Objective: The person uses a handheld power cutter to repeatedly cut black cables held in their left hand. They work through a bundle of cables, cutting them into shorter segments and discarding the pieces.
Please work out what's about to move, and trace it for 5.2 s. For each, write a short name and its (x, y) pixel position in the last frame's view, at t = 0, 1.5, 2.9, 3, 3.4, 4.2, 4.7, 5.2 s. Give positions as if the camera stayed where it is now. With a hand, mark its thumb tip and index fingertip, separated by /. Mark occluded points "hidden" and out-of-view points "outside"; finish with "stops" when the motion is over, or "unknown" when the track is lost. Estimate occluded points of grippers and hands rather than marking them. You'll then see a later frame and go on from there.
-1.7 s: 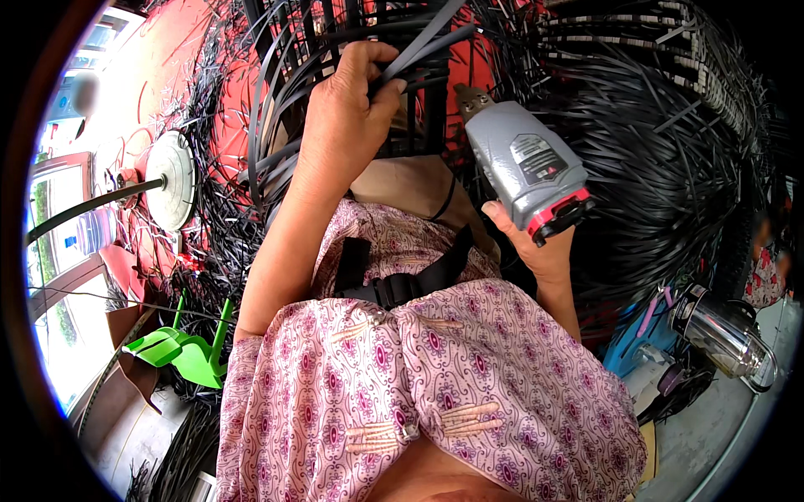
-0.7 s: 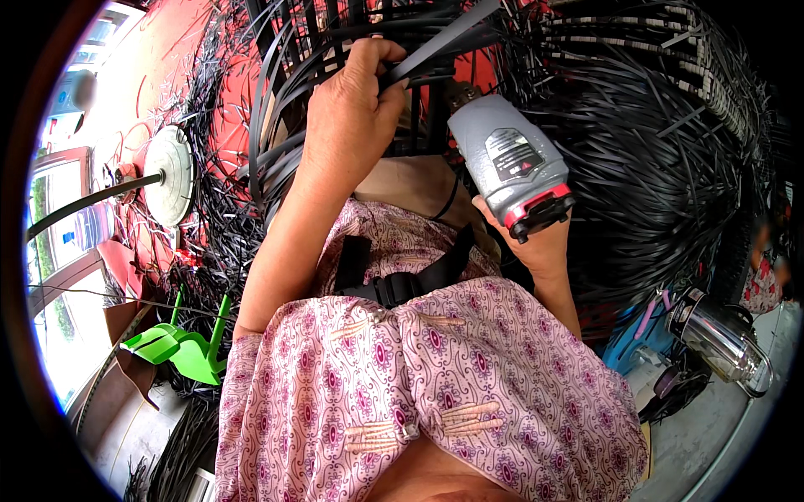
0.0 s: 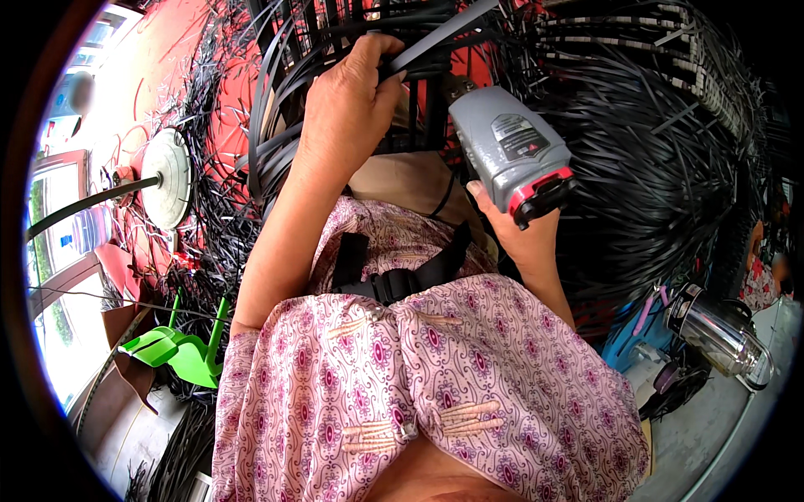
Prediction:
gray and red pneumatic staple gun: (509, 151) (516, 171) (497, 161) (494, 161) (528, 160) (696, 152) (688, 178) (688, 178)
bunch of black plastic strips: (410, 55) (419, 64) (418, 64) (420, 64) (424, 64) (276, 68) (282, 76) (281, 84)
black woven basket frame: (362, 45) (362, 45) (362, 45) (362, 45) (362, 45) (367, 66) stops
left hand: (398, 77)/(394, 50) (422, 86)/(402, 80) (419, 85)/(403, 75) (419, 84)/(402, 74) (421, 78)/(401, 78) (291, 85)/(295, 86) (297, 93)/(297, 91) (302, 97)/(301, 99)
right hand: (477, 190)/(494, 179) (478, 215)/(504, 183) (465, 203)/(484, 182) (462, 200)/(478, 182) (491, 199)/(510, 181) (678, 157)/(707, 158) (456, 125)/(448, 116) (446, 118)/(437, 110)

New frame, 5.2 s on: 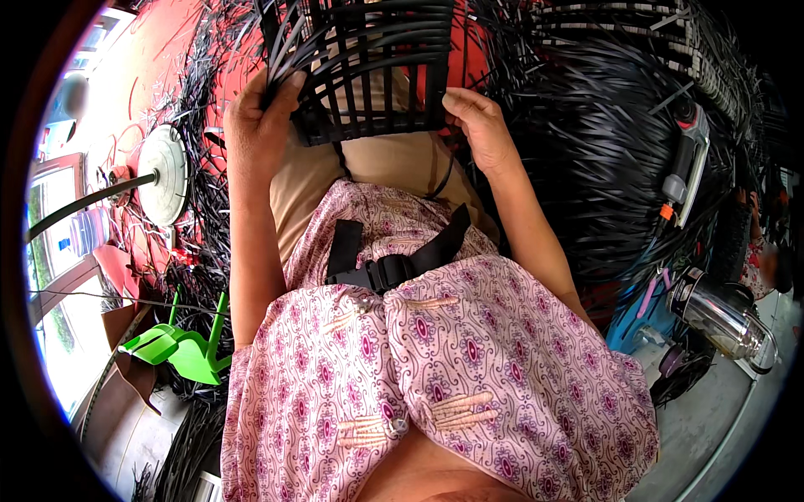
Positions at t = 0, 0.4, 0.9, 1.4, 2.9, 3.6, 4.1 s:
bunch of black plastic strips: (279, 65) (283, 67) (323, 87) (435, 118) (452, 115) stops
black woven basket frame: (367, 53) (370, 50) (361, 23) (376, 22) stops
left hand: (300, 77)/(298, 80) (299, 82)/(294, 87) (348, 130)/(364, 94) (423, 136)/(424, 157) (437, 142)/(431, 139) (427, 137)/(430, 133) (417, 123)/(424, 128)
right hand: (445, 99)/(435, 91) (446, 100)/(437, 88) (441, 100)/(435, 91) (463, 133)/(456, 108) (491, 106)/(483, 82) (484, 109)/(470, 93) (494, 100)/(464, 96)

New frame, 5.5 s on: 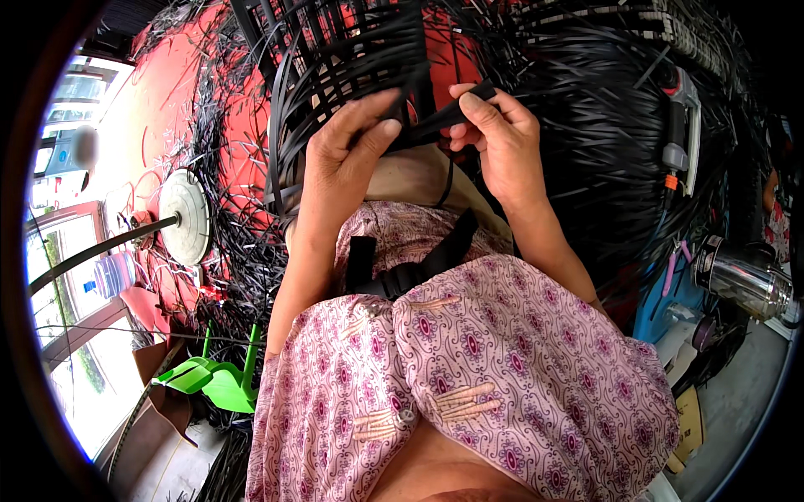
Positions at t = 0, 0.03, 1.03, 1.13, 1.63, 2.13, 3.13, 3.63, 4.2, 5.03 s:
gray and red pneumatic staple gun: (678, 120) (678, 120) (678, 120) (678, 120) (686, 115) (681, 115) (555, 146) (480, 152) (480, 147) (481, 141)
bunch of black plastic strips: (430, 123) (430, 123) (444, 124) (443, 122) (382, 98) (378, 89) (380, 67) (375, 75) (375, 76) (382, 65)
left hand: (397, 125)/(401, 116) (398, 128)/(402, 122) (420, 136)/(420, 134) (420, 137)/(422, 140) (380, 125)/(380, 130) (378, 119)/(374, 121) (387, 90)/(379, 78) (389, 93)/(382, 85) (388, 93)/(382, 83) (391, 86)/(379, 83)
right hand: (468, 96)/(455, 95) (470, 96)/(455, 96) (463, 109)/(449, 102) (454, 113)/(443, 108) (661, 105)/(679, 101) (666, 121)/(689, 122) (521, 177)/(530, 179) (471, 198)/(479, 171) (469, 192)/(479, 164) (477, 179)/(490, 151)

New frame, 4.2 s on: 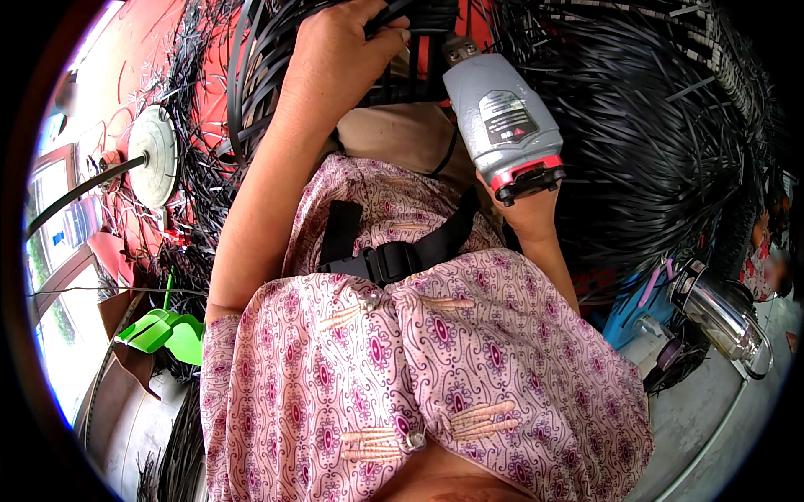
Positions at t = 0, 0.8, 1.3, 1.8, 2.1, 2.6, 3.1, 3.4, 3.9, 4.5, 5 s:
gray and red pneumatic staple gun: (502, 120) (507, 115) (559, 135) (554, 131) (551, 128) (549, 134) (533, 138) (513, 135) (499, 123) (502, 119) (548, 135)
bunch of black plastic strips: (389, 13) (401, 1) outside outside (419, 27) (399, 15) (417, 24) (419, 24) (415, 23) (417, 23) (426, 30)
left hand: (402, 35)/(395, 22) (408, 27)/(391, 21) (356, 16)/(405, 50) (388, 31)/(406, 40) (401, 53)/(402, 46) (403, 41)/(394, 48) (413, 42)/(387, 43) (416, 41)/(389, 41) (415, 39)/(388, 40) (417, 41)/(398, 40) (410, 56)/(404, 45)
right hand: (472, 166)/(490, 136) (485, 154)/(506, 125) (522, 163)/(540, 156) (517, 160)/(537, 154) (516, 166)/(540, 141) (507, 172)/(532, 149) (496, 178)/(516, 156) (490, 183)/(511, 130) (484, 161)/(503, 135) (488, 157)/(504, 130) (508, 172)/(530, 151)

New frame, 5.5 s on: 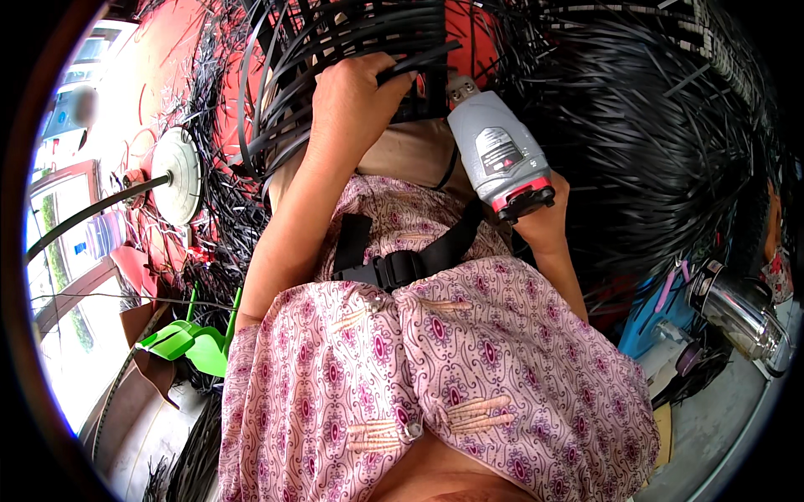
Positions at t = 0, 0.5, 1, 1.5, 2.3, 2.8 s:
gray and red pneumatic staple gun: (498, 151) (489, 147) (486, 145) (484, 144) (481, 134) (733, 140)
bunch of black plastic strips: (415, 60) (414, 60) (414, 60) (411, 60) (411, 56) (303, 129)
left hand: (408, 78)/(396, 73) (409, 74)/(391, 77) (406, 76)/(391, 77) (404, 81)/(396, 70) (404, 72)/(393, 71) (302, 132)/(309, 101)
right hand: (490, 187)/(504, 158) (486, 182)/(501, 148) (488, 178)/(501, 147) (480, 183)/(501, 135) (481, 170)/(498, 143) (715, 141)/(734, 147)

